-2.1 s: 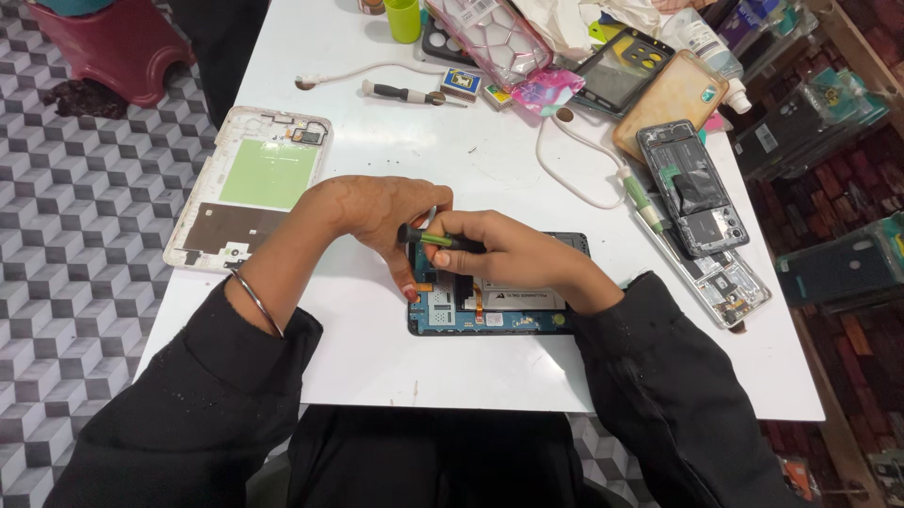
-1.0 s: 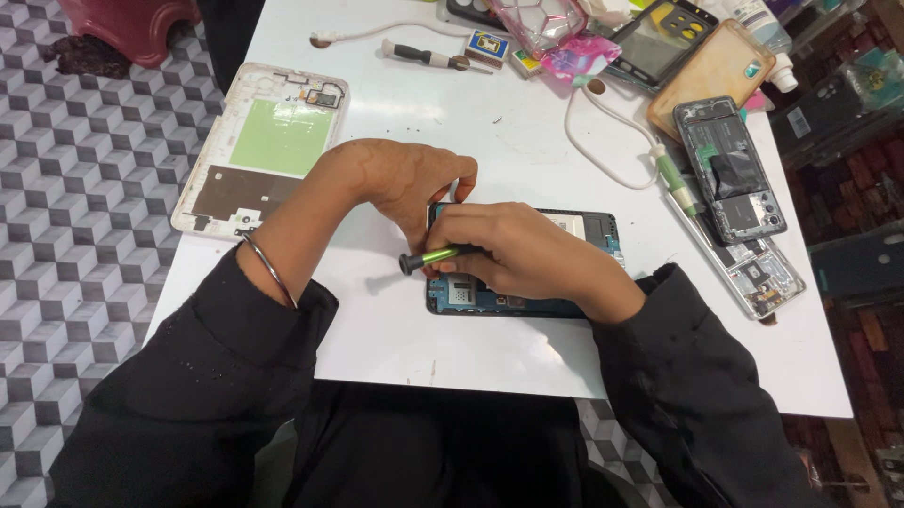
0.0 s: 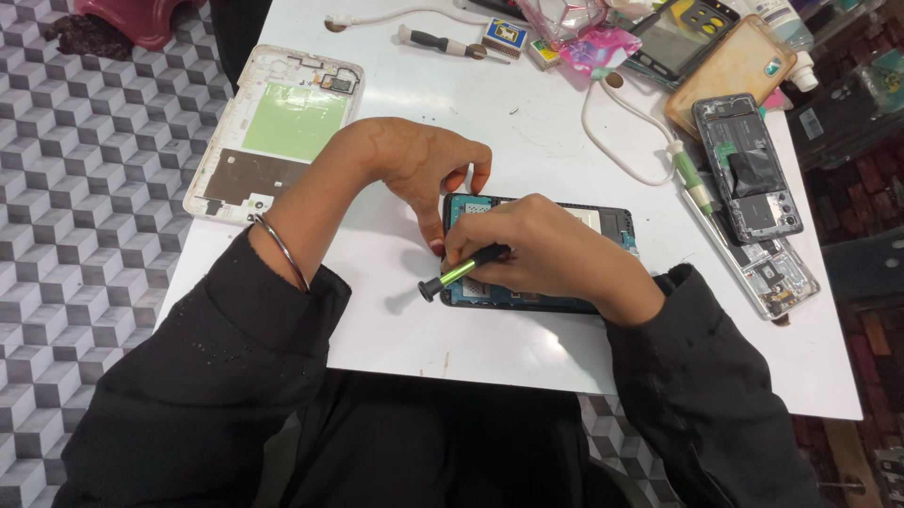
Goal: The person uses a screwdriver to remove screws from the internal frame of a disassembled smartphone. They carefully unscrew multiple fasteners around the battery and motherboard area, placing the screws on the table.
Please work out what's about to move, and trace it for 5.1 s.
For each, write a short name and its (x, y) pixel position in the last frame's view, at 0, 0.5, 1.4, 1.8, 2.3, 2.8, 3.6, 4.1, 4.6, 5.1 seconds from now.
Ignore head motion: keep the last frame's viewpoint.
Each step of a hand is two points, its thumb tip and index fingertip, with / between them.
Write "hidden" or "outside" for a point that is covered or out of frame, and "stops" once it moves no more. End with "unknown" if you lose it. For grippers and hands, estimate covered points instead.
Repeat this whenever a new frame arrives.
green and black precision screwdriver: (463, 268) (447, 289) (447, 279) (450, 285) (449, 280) (443, 269) (428, 286) (401, 304) (438, 251) (453, 252)
right hand: (466, 277)/(458, 258) (469, 278)/(452, 266) (465, 274)/(446, 257) (469, 267)/(444, 261) (465, 283)/(447, 263) (469, 279)/(451, 252) (446, 295)/(423, 252) (415, 312)/(400, 282) (452, 269)/(442, 234) (450, 274)/(460, 241)

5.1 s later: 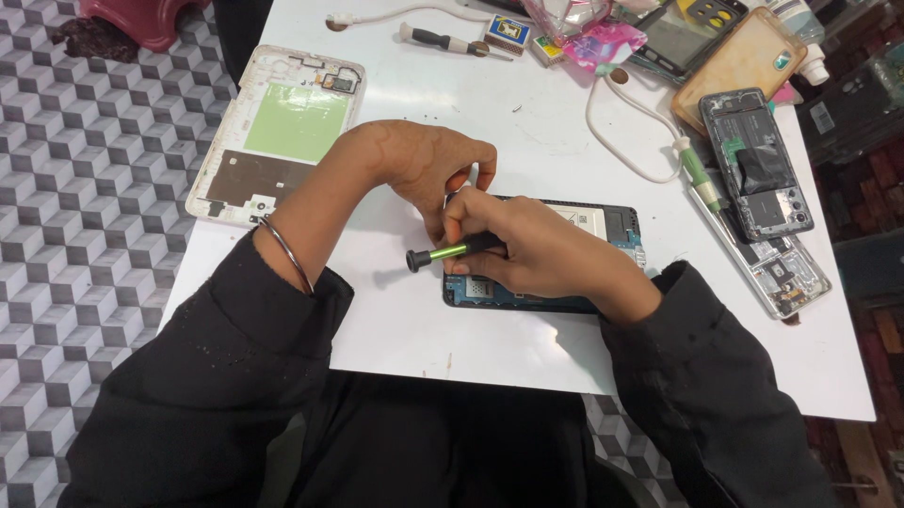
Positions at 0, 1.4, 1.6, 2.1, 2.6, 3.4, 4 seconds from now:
green and black precision screwdriver: (455, 250) (464, 195) (524, 166) (483, 200) (483, 201) (473, 213) (479, 233)
left hand: (429, 250)/(473, 189) (434, 257)/(476, 193) (430, 266)/(476, 190) (430, 275)/(465, 212) (431, 277)/(464, 217) (435, 278)/(455, 237) (388, 78)/(407, 74)
right hand: (452, 271)/(461, 238) (455, 218)/(448, 208) (494, 198)/(487, 178) (486, 209)/(507, 132) (486, 205)/(507, 132) (472, 228)/(493, 167) (471, 256)/(501, 210)

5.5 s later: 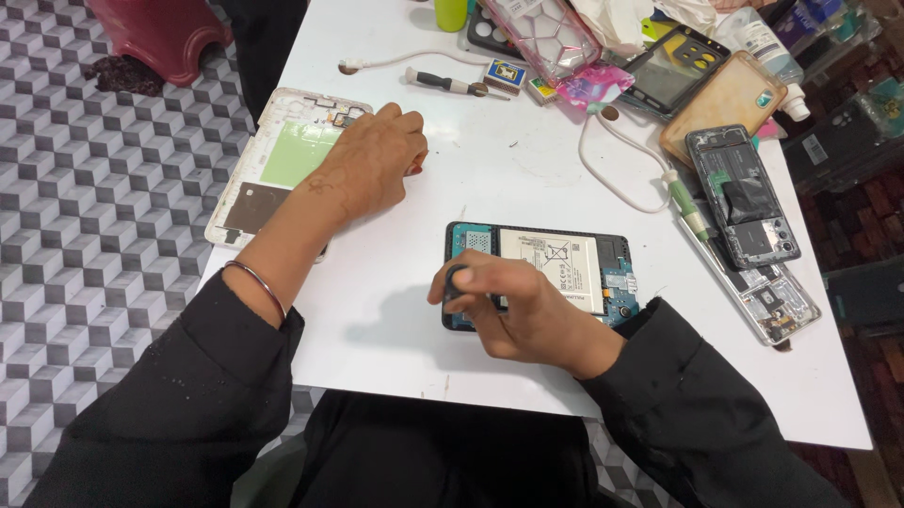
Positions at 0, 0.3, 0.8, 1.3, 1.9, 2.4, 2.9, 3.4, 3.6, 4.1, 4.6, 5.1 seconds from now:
green and black precision screwdriver: (459, 281) (461, 284) (475, 268) (480, 265) (482, 260) (486, 252) (481, 250) (484, 250) (483, 250) (483, 248) (519, 217) (514, 235)
left hand: (405, 165)/(411, 169) (413, 170)/(430, 161) (456, 170)/(433, 173) (456, 216)/(438, 199) (453, 251)/(445, 238) (451, 280)/(443, 258) (433, 294)/(435, 281) (433, 296)/(422, 283) (432, 295)/(422, 281) (431, 296)/(426, 281) (444, 257)/(435, 242) (464, 245)/(461, 231)
right hand: (456, 297)/(458, 273) (427, 329)/(453, 273) (445, 307)/(489, 245) (469, 291)/(498, 242) (486, 269)/(517, 230) (473, 281)/(528, 222) (473, 271)/(523, 222) (474, 272)/(523, 223) (474, 270)/(522, 222) (468, 268)/(512, 217) (522, 194)/(499, 147) (468, 268)/(469, 230)

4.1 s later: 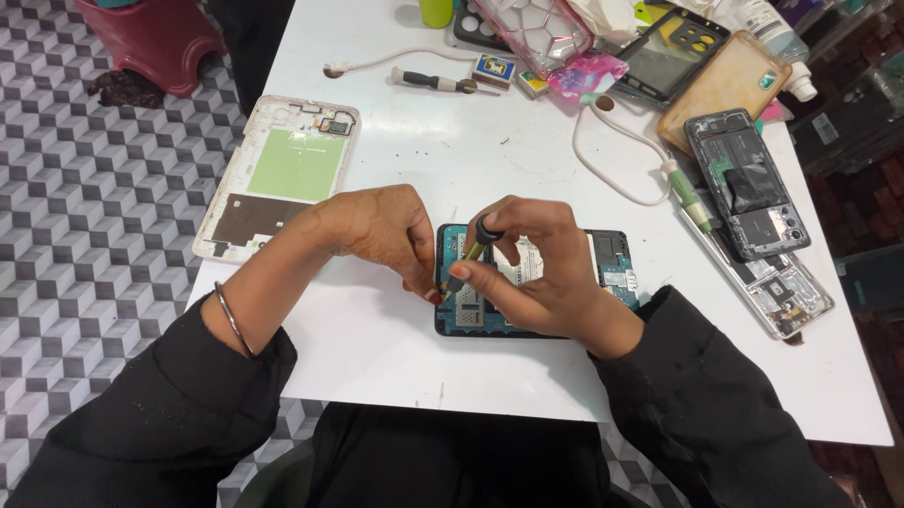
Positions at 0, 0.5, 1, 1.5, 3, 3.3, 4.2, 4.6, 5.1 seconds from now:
green and black precision screwdriver: (470, 254) (507, 220) (502, 238) (505, 233) (529, 203) (441, 295) (433, 323) (433, 321) (428, 331)
left hand: (426, 302)/(420, 287) (435, 262)/(427, 247) (454, 250)/(451, 235) (453, 235)/(453, 227) (443, 175)/(455, 137) (451, 202)/(457, 176) (449, 217)/(448, 204) (449, 218)/(448, 204) (455, 223)/(454, 210)
right hand: (457, 275)/(497, 220) (507, 196)/(483, 149) (456, 274)/(455, 235) (477, 238)/(477, 228) (496, 223)/(499, 229) (453, 298)/(441, 287) (447, 317)/(428, 318) (448, 314)/(426, 315) (434, 322)/(416, 319)

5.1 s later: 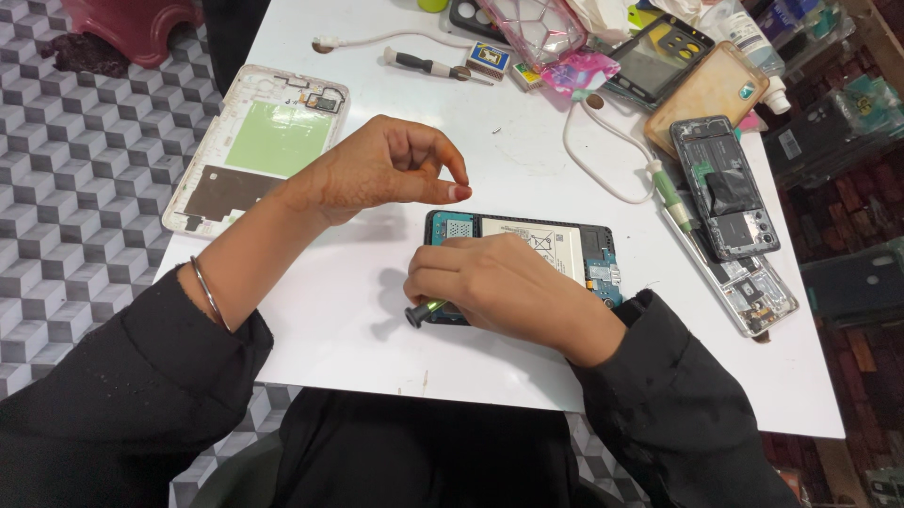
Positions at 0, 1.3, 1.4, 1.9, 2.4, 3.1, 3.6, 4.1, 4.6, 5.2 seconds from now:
green and black precision screwdriver: (431, 308) (478, 250) (480, 251) (475, 275) (468, 281) (466, 246) (502, 211) stops
left hand: (461, 203)/(460, 189) (459, 152)/(449, 151) (460, 152)/(450, 151) (470, 139)/(465, 158) (467, 137)/(462, 161) (467, 195)/(467, 180) (433, 285)/(434, 216) (449, 230)/(436, 176) (370, 126)/(389, 121) (384, 134)/(419, 125)
right hand: (437, 299)/(420, 295) (438, 262)/(448, 237) (448, 267)/(455, 245) (459, 291)/(446, 280) (466, 294)/(445, 282) (464, 348)/(446, 242) (490, 332)/(486, 194) (481, 318)/(486, 190) (460, 222)/(489, 186) (459, 224)/(487, 192)

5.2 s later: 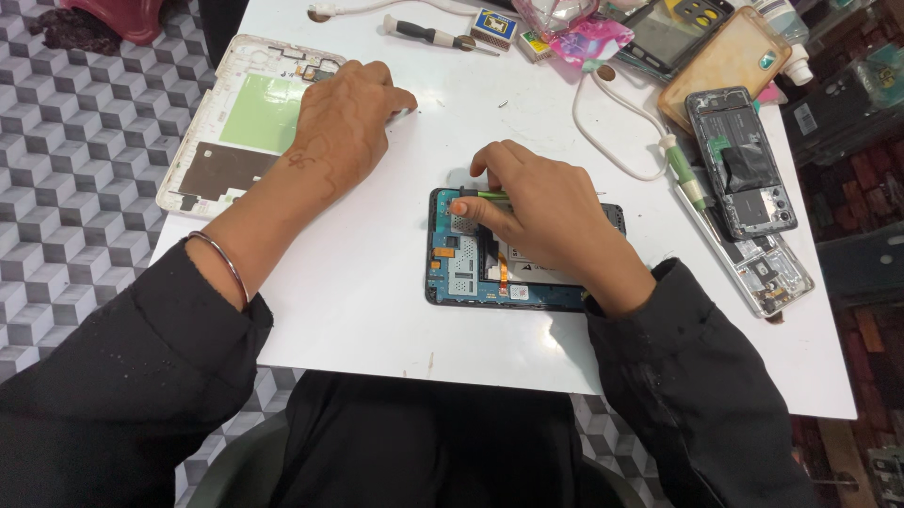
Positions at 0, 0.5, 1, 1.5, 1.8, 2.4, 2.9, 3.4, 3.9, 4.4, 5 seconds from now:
green and black precision screwdriver: (493, 196) (491, 197) (490, 194) (491, 193) (492, 194) (523, 197) (532, 184) (542, 185) (529, 201) stops
left hand: (373, 115)/(410, 105) (379, 120)/(420, 116) (398, 115)/(412, 114) (400, 116)/(410, 114) (395, 123)/(406, 106) (459, 141)/(461, 141) (478, 123)/(470, 127) (478, 137)/(475, 144) (473, 177)/(471, 179) (472, 190)/(465, 192) (447, 103)/(441, 119)
right hand: (451, 210)/(481, 176) (449, 210)/(479, 175) (448, 213)/(480, 178) (451, 212)/(482, 181) (450, 209)/(482, 179) (465, 162)/(481, 135) (480, 148)/(489, 132) (480, 147)/(487, 131) (487, 176)/(482, 160) (479, 188)/(485, 179) (468, 189)/(475, 186)

